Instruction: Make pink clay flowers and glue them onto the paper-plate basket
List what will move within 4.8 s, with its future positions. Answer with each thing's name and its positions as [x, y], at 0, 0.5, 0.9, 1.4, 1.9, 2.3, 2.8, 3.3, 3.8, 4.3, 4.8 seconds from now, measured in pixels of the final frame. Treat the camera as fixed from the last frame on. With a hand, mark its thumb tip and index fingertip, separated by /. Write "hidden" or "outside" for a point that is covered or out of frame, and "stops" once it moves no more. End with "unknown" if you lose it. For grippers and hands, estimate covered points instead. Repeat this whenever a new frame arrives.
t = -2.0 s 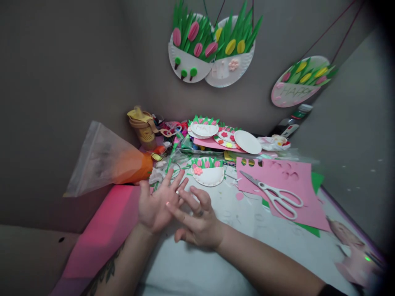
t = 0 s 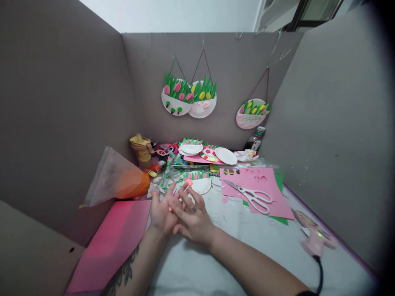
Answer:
small pink clay ball: [170, 209] [170, 209] [170, 210] [169, 210] [167, 209] [166, 209] [164, 211] [163, 212] [165, 210] [164, 215] [166, 212]
left hand: [152, 189]/[175, 181] [153, 187]/[174, 179] [152, 187]/[176, 178] [151, 187]/[174, 178] [149, 189]/[171, 179] [148, 189]/[169, 180] [145, 190]/[166, 180] [145, 192]/[164, 182] [151, 190]/[170, 183] [153, 190]/[171, 184] [155, 189]/[175, 183]
right hand: [168, 236]/[168, 207] [171, 237]/[169, 208] [170, 239]/[168, 210] [169, 242]/[167, 212] [168, 244]/[165, 214] [167, 239]/[165, 210] [166, 244]/[164, 212] [164, 245]/[164, 211] [164, 245]/[165, 210] [163, 248]/[163, 213] [165, 241]/[166, 208]

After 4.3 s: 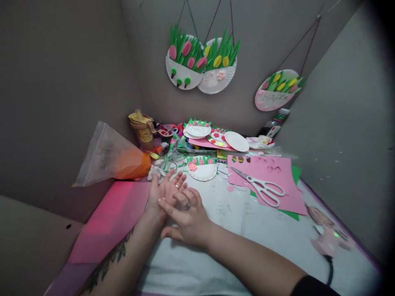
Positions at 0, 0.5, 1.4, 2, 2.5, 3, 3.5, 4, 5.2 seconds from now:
small pink clay ball: [164, 200] [166, 197] [166, 193] [164, 195] [166, 191] [172, 189] [177, 187] [182, 190] [183, 191]
left hand: [152, 173]/[173, 168] [155, 172]/[176, 167] [150, 173]/[174, 165] [148, 173]/[173, 164] [149, 173]/[173, 165] [149, 174]/[172, 166] [158, 174]/[180, 171] [164, 173]/[183, 172] [149, 170]/[160, 168]
right hand: [161, 234]/[162, 198] [164, 226]/[166, 194] [165, 220]/[166, 192] [163, 224]/[165, 193] [165, 220]/[165, 191] [164, 220]/[164, 192] [181, 194]/[177, 184] [183, 192]/[180, 188] [184, 198]/[184, 196]

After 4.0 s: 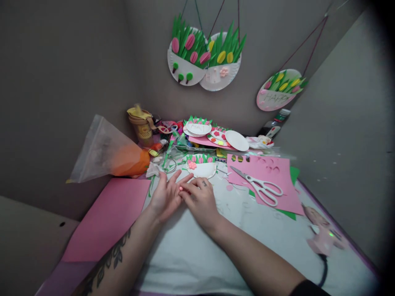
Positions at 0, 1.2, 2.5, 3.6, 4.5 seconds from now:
left hand: [163, 170]/[183, 169] [148, 167]/[159, 165] [184, 190]/[185, 188] stops
right hand: [182, 190]/[179, 186] [183, 196]/[182, 195] [187, 191]/[184, 188] [187, 191]/[185, 189] [190, 190]/[184, 186]

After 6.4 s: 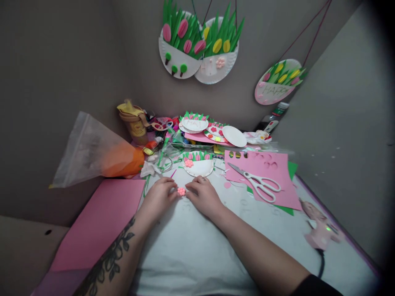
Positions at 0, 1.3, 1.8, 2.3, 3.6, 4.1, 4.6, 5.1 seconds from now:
thin magenta sculpting tool: [173, 174] [173, 174] [173, 177] [172, 167] [194, 185] [199, 182] [194, 186] [194, 187]
left hand: [177, 191]/[179, 188] [169, 183]/[169, 182] [165, 182]/[162, 184] [165, 175]/[163, 178] [185, 198]/[182, 190] [183, 194]/[182, 188] [182, 198]/[185, 181] [182, 196]/[185, 182]

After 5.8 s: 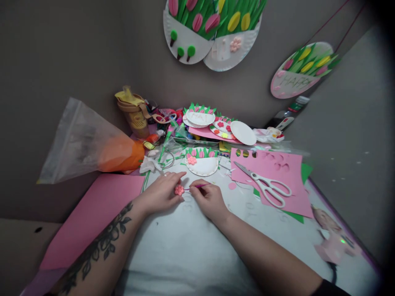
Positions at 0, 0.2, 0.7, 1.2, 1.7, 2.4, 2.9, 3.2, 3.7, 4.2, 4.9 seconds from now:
thin magenta sculpting tool: [196, 187] [196, 187] [198, 187] [196, 189] [195, 192] [196, 189] [196, 192] [199, 189] [202, 188] [197, 189] [204, 185]
left hand: [183, 197]/[187, 175] [183, 196]/[187, 175] [182, 194]/[187, 175] [179, 195]/[185, 174] [179, 195]/[186, 175] [179, 194]/[185, 172] [180, 193]/[186, 173] [181, 192]/[185, 172] [184, 195]/[190, 175] [181, 194]/[188, 173] [177, 191]/[188, 171]

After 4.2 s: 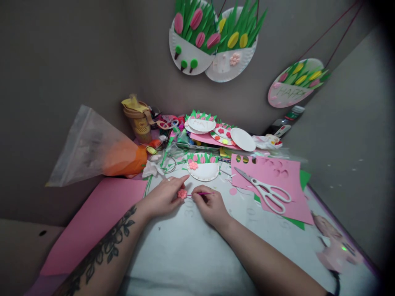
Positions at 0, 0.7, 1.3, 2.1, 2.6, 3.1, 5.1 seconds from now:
thin magenta sculpting tool: [199, 194] [206, 189] [195, 198] [180, 202] [171, 203] [174, 204] [174, 204]
left hand: [183, 198]/[190, 178] [180, 196]/[191, 175] [170, 192]/[180, 166] [178, 178]/[176, 183] [175, 180]/[174, 181] [182, 182]/[184, 179] outside
right hand: [196, 193]/[192, 198] [199, 189]/[197, 192] [190, 199]/[181, 197] [180, 203]/[171, 199] [180, 201]/[179, 186] [184, 197]/[181, 184] [185, 199]/[181, 193]

